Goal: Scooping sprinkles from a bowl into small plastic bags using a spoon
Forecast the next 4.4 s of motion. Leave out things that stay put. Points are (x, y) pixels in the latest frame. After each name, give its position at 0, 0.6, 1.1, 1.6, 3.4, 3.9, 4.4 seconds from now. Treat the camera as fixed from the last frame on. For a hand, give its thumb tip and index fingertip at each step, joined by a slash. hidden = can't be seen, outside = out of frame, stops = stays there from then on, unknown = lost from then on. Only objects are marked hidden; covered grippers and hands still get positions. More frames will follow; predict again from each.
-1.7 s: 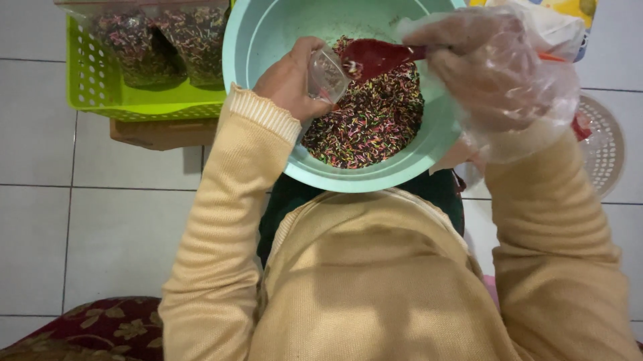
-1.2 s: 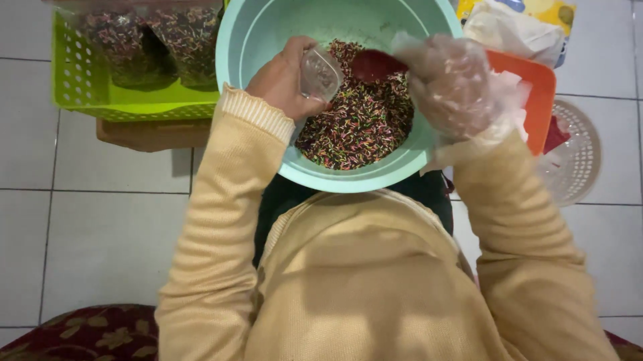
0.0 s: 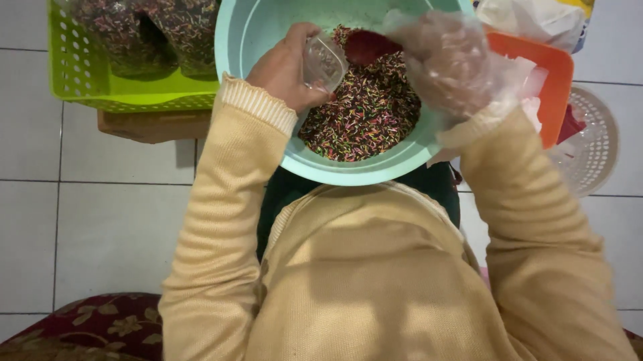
dark red plastic spoon: (373, 47) (380, 36) (373, 42) (372, 61) (355, 27) (369, 37) (370, 61)
right hand: (430, 37)/(422, 47) (444, 28)/(423, 44) (436, 35)/(423, 50) (405, 47)/(383, 43) (418, 26)/(389, 12) (421, 33)/(390, 28) (413, 43)/(393, 55)

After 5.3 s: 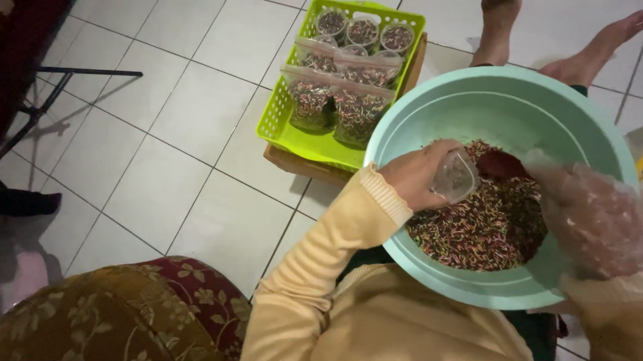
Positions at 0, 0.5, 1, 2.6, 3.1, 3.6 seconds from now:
dark red plastic spoon: (501, 166) (514, 180) (526, 157) (512, 164) (517, 188) (543, 160)
right hand: (548, 284)/(532, 171) (563, 194)/(548, 176) (601, 192)/(576, 176) (572, 181)/(532, 183) (590, 208)/(554, 185) (617, 185)/(576, 168)

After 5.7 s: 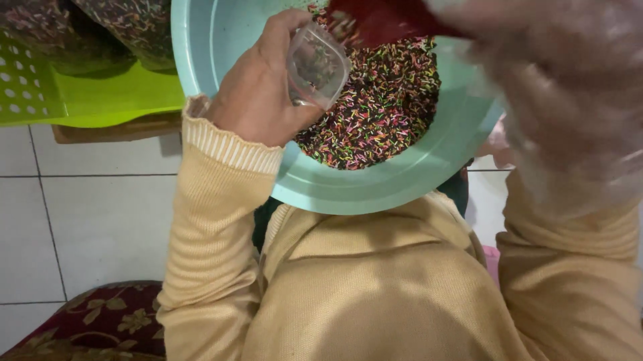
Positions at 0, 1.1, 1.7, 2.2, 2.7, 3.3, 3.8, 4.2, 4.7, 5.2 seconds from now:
dark red plastic spoon: (390, 19) (403, 25) (366, 40) (375, 51) (355, 42) (372, 47) (380, 59) (346, 45) (362, 48) (358, 68)
small clear plastic bag: (318, 67) (318, 69) (317, 68) (312, 71) (320, 73) (322, 78) (318, 81) (318, 82) (318, 74) (319, 74)
left hand: (331, 95)/(307, 19) (330, 103)/(305, 17) (327, 105)/(306, 17) (325, 108)/(302, 19) (331, 111)/(310, 23) (330, 112)/(306, 25) (326, 119)/(304, 27) (333, 116)/(306, 25) (328, 103)/(301, 18) (333, 102)/(307, 20)
right hand: (478, 28)/outside (541, 46)/(465, 16) (431, 54)/(408, 31) (422, 37)/(401, 20) (465, 51)/(440, 24) (436, 50)/(394, 34) (442, 60)/(426, 71) (445, 51)/(428, 56) (425, 56)/(396, 49) (401, 72)/(373, 60)

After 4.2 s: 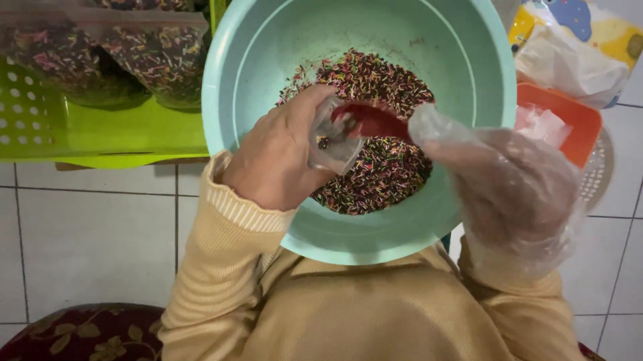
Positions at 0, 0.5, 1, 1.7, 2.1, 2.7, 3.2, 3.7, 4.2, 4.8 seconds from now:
dark red plastic spoon: (374, 121) (381, 115) (375, 131) (386, 110) (389, 117) (405, 117) (424, 107) (395, 139) (416, 84) (390, 148)
small clear plastic bag: (336, 138) (338, 132) (339, 132) (342, 136) (343, 131) (342, 130) (341, 119) (332, 108) (333, 109) (335, 112)
left hand: (345, 168)/(331, 89) (344, 158)/(329, 83) (348, 157)/(334, 86) (342, 156)/(336, 87) (342, 160)/(337, 84) (343, 158)/(336, 82) (347, 154)/(338, 78) (336, 143)/(327, 73) (341, 145)/(328, 73) (341, 151)/(330, 77)
right hand: (464, 141)/(449, 145) (436, 127)/(414, 123) (413, 137)/(392, 129) (459, 125)/(455, 132) (467, 140)/(443, 129) (468, 134)/(449, 119) (485, 126)/(455, 118) (432, 137)/(421, 142) (463, 146)/(445, 140) (432, 144)/(408, 134)

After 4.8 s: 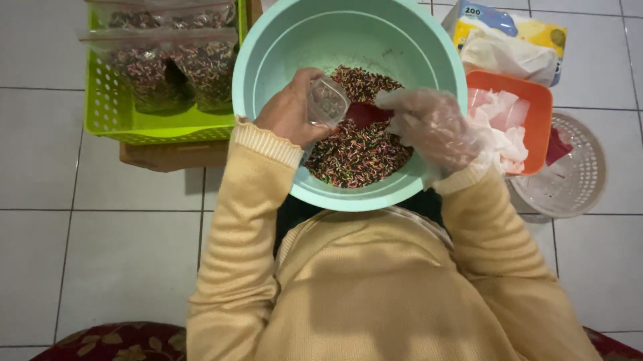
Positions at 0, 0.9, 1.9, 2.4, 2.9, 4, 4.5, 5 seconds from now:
dark red plastic spoon: (368, 114) (352, 105) (378, 75) (375, 99) (379, 63) (365, 69) (381, 103) (385, 71)
right hand: (399, 107)/(379, 101) (383, 101)/(361, 97) (416, 88)/(400, 83) (409, 95)/(392, 87) (406, 82)/(401, 65) (434, 85)/(405, 79) (423, 138)/(387, 95) (416, 72)/(405, 65)

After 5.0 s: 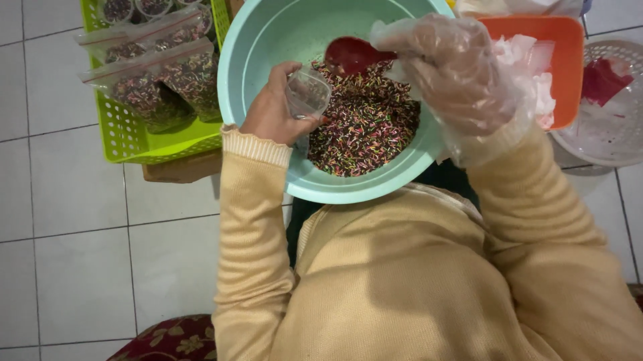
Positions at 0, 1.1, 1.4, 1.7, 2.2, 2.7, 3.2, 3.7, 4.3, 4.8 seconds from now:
dark red plastic spoon: (356, 55) (357, 68) (328, 68) (349, 84) (350, 75) (341, 82) (347, 94) (322, 70) (344, 104) (347, 72)
right hand: (391, 48)/(374, 45) (418, 55)/(376, 58) (400, 72)/(369, 59) (397, 80)/(366, 75) (409, 68)/(377, 59) (386, 72)/(352, 76) (395, 77)/(364, 78) (380, 62)/(352, 64) (373, 87)/(352, 90) (398, 67)/(375, 64)

